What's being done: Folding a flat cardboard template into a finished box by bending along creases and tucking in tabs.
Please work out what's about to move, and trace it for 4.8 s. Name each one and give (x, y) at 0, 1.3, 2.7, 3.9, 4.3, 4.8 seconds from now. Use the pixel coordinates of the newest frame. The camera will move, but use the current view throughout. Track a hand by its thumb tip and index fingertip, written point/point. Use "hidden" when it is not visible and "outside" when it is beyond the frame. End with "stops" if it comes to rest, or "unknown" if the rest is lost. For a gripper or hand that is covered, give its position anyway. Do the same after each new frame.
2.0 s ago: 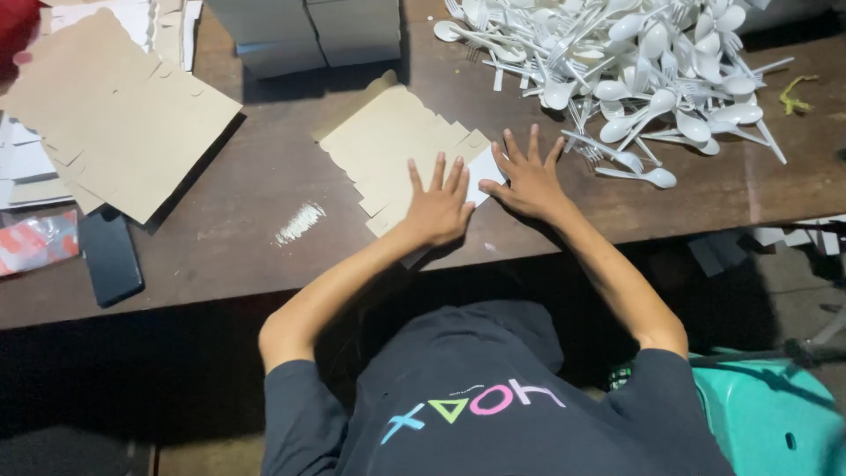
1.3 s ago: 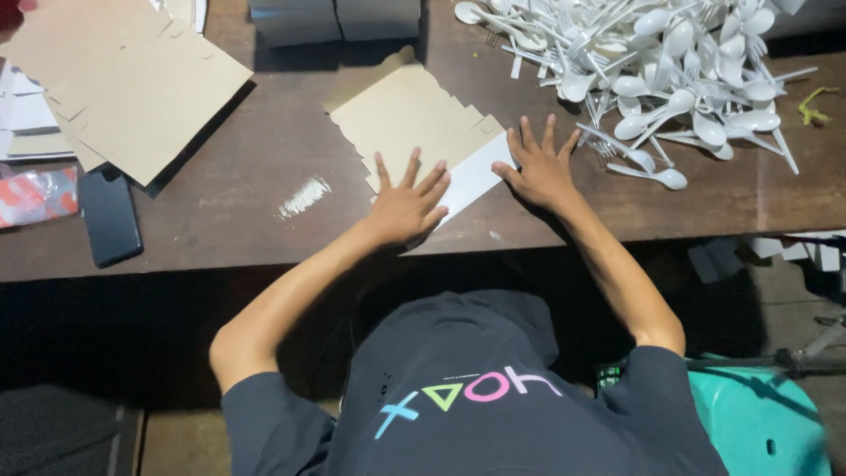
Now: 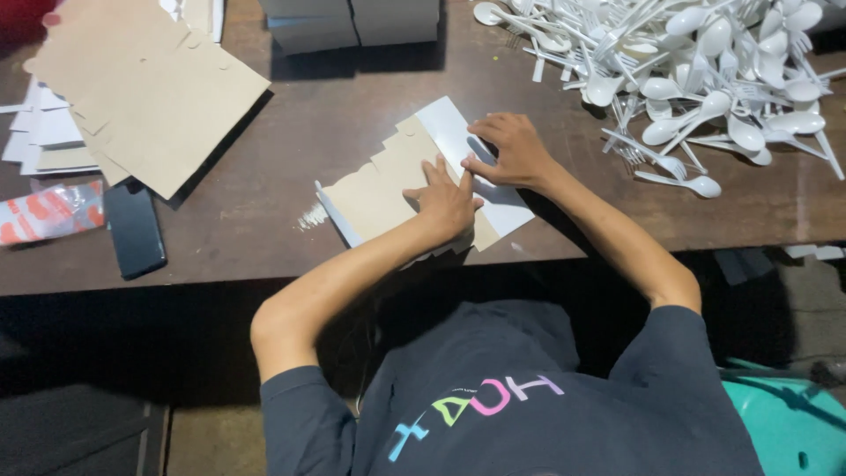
tan and white cardboard box template: (420, 182) (458, 190) (456, 206) (453, 217) (449, 223) (452, 214)
left hand: (478, 199)/(468, 168) (451, 225)/(434, 185) (424, 165)/(401, 137) (421, 164)/(359, 122) (486, 171)/(464, 134) (421, 161)/(397, 133)
right hand: (463, 165)/(467, 131) (482, 142)/(494, 123) (429, 161)/(433, 125) (468, 159)/(473, 152) (470, 171)/(470, 159) (470, 153)/(474, 154)

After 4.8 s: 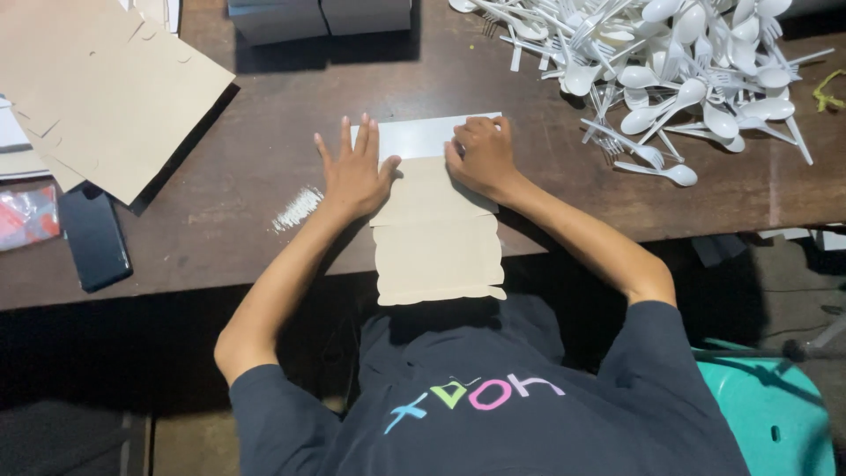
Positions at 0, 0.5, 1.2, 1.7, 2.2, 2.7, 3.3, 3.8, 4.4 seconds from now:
tan and white cardboard box template: (434, 206) (440, 208) (437, 200) (440, 204) (433, 156) (431, 154) (435, 163) (432, 165) (426, 164)
left hand: (399, 152)/(374, 124) (388, 152)/(374, 126) (379, 161)/(359, 124) (387, 153)/(371, 118) (357, 110)/(359, 107) (401, 155)/(385, 156) (438, 160)/(423, 121) (427, 147)/(407, 121) (510, 140)/(480, 101)
right hand: (450, 143)/(454, 144) (423, 158)/(437, 114) (466, 147)/(472, 113) (471, 136)/(475, 102) (479, 90)/(481, 94) (457, 158)/(467, 152) (387, 169)/(394, 118) (427, 157)/(442, 110) (461, 154)/(466, 105)

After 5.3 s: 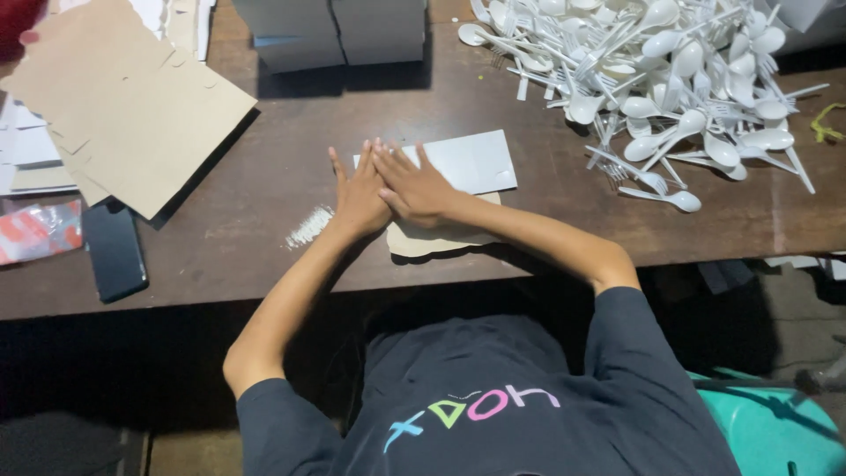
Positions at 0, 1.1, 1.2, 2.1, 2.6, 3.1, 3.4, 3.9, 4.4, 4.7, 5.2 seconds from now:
tan and white cardboard box template: (443, 189) (435, 192) (430, 193) (437, 193) (436, 158) (425, 165) (425, 166) (421, 166) (428, 145) (415, 139) (412, 153)
left hand: (402, 183)/(394, 150) (446, 175)/(432, 142) (417, 177)/(399, 144) (379, 173)/(348, 120) (392, 183)/(376, 148) (392, 186)/(357, 136) (408, 192)/(394, 161) (408, 190)/(350, 139) (403, 183)/(348, 149) (399, 191)/(357, 168) (336, 189)/(283, 138)
right hand: (377, 193)/(371, 156) (471, 167)/(471, 135) (469, 167)/(470, 136) (487, 141)/(475, 138) (501, 122)/(487, 108) (460, 187)/(461, 176) (456, 167)/(475, 117) (454, 184)/(458, 137) (496, 105)/(466, 86) (483, 126)/(453, 110) (450, 198)/(429, 180)

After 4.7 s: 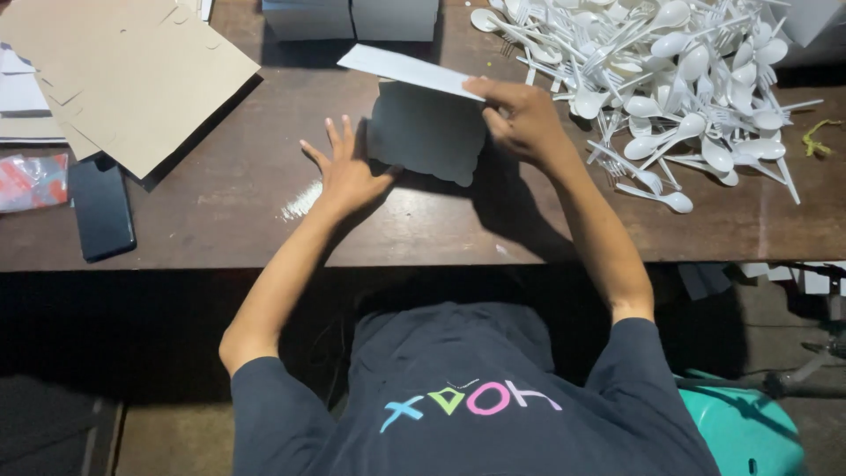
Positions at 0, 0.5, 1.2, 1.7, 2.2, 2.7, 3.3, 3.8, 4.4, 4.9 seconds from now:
tan and white cardboard box template: (423, 116) (417, 132) (434, 139) (444, 167) (445, 167) (442, 167) (448, 168) (443, 169) stops
left hand: (402, 168)/(360, 143) (338, 162)/(287, 105) (437, 145)/(420, 116) (442, 179)/(430, 133) (453, 175)/(426, 125) (487, 155)/(468, 125) (443, 139)/(423, 114) (430, 155)/(410, 121) (428, 155)/(405, 120) (403, 147)/(374, 137)
right hand: (492, 108)/(464, 89) (452, 181)/(432, 161) (449, 166)/(455, 162) (420, 161)/(434, 126) (439, 160)/(455, 123) (485, 154)/(488, 122) (487, 156)/(490, 123) (424, 160)/(420, 129) (471, 155)/(490, 122) (456, 178)/(482, 122)

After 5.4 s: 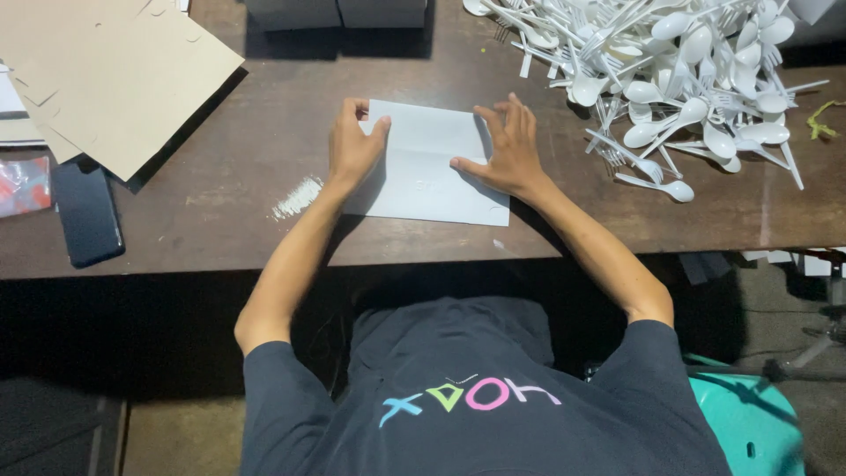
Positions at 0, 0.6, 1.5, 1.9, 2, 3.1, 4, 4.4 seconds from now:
tan and white cardboard box template: (428, 163) (429, 166) (428, 164) (433, 179) (433, 180) (423, 163) stops
left hand: (386, 120)/(367, 105) (378, 119)/(367, 88) (383, 115)/(360, 67) (395, 122)/(371, 70) (397, 123)/(375, 70) (363, 110)/(347, 71) (374, 112)/(357, 70) (373, 111)/(356, 69)
right hand: (452, 164)/(478, 111) (414, 177)/(422, 136) (413, 172)/(422, 135) (415, 177)/(432, 143) (413, 179)/(435, 145) (447, 180)/(453, 138) (444, 170)/(460, 148) (444, 171)/(459, 150)

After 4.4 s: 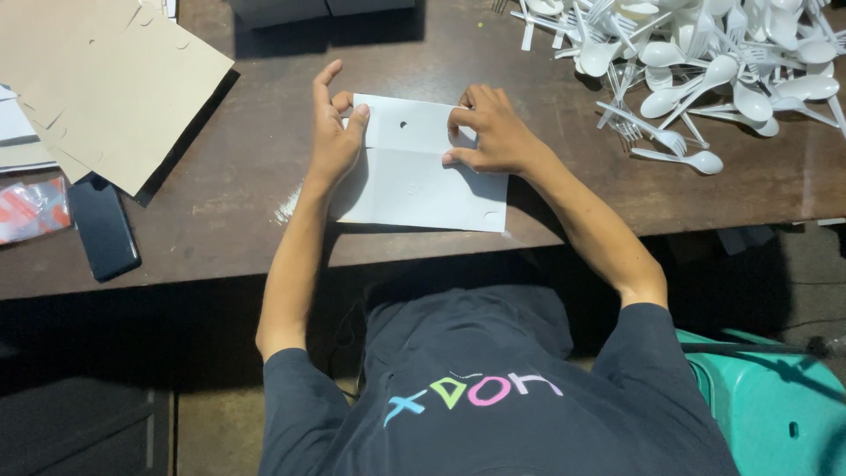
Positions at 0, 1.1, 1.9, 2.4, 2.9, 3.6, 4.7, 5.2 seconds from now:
tan and white cardboard box template: (420, 163) (423, 154) (419, 153) (419, 150) (422, 141) (412, 132) (419, 132) (444, 138)
left hand: (362, 107)/(341, 64) (353, 107)/(333, 70) (347, 107)/(344, 97) (377, 117)/(367, 108) (377, 149)/(362, 95) (373, 112)/(307, 54) (389, 151)/(344, 119) (372, 160)/(354, 122)
right hand: (443, 162)/(457, 139) (477, 122)/(455, 91) (451, 141)/(446, 111) (457, 124)/(454, 104) (470, 114)/(482, 112) (463, 146)/(457, 101) (504, 123)/(498, 100) (543, 128)/(534, 81)

